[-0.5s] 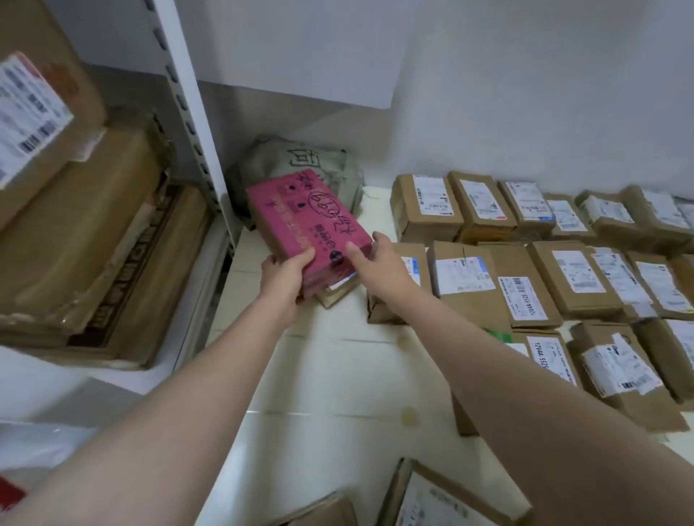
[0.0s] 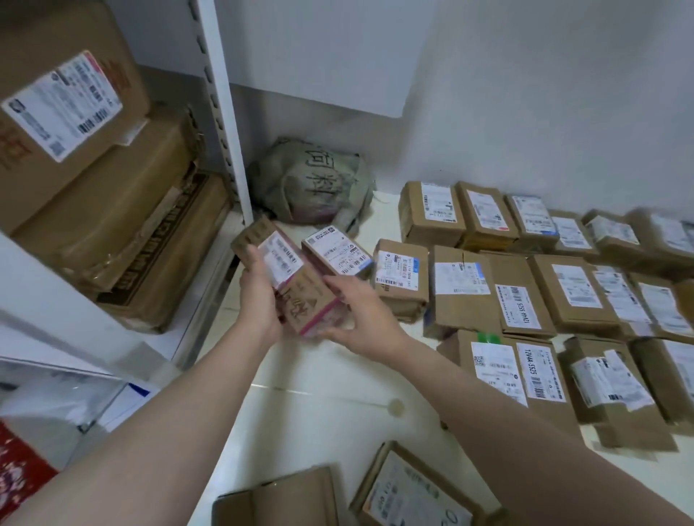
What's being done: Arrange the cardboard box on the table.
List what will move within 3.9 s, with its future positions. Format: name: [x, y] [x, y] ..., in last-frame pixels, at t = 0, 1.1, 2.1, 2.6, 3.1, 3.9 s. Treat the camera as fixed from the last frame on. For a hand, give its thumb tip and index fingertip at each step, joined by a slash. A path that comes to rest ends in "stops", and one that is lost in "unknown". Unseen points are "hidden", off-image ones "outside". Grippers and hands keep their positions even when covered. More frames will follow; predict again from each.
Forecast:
pink and brown cardboard box: [287, 277] [274, 244] [304, 279] stops
small cardboard box with white and blue label: [337, 254] [321, 250] [355, 287] stops
taped cardboard box with blue-edged label: [276, 502] [276, 502] [276, 502] [292, 489] [322, 387] [372, 368]
cardboard box with handwritten 7780 on label: [414, 493] [414, 493] [414, 493] [394, 465] [411, 416] [431, 389]
left hand: [262, 239]/[280, 254] [294, 275]/[240, 239] [374, 388]/[339, 330] outside/[317, 421] [310, 386]/[311, 383] [331, 381]/[312, 374]
right hand: [316, 331]/[327, 275] [314, 287]/[348, 249] [397, 401]/[406, 365] outside/[437, 443] [399, 451]/[458, 407] [455, 509]/[502, 480]

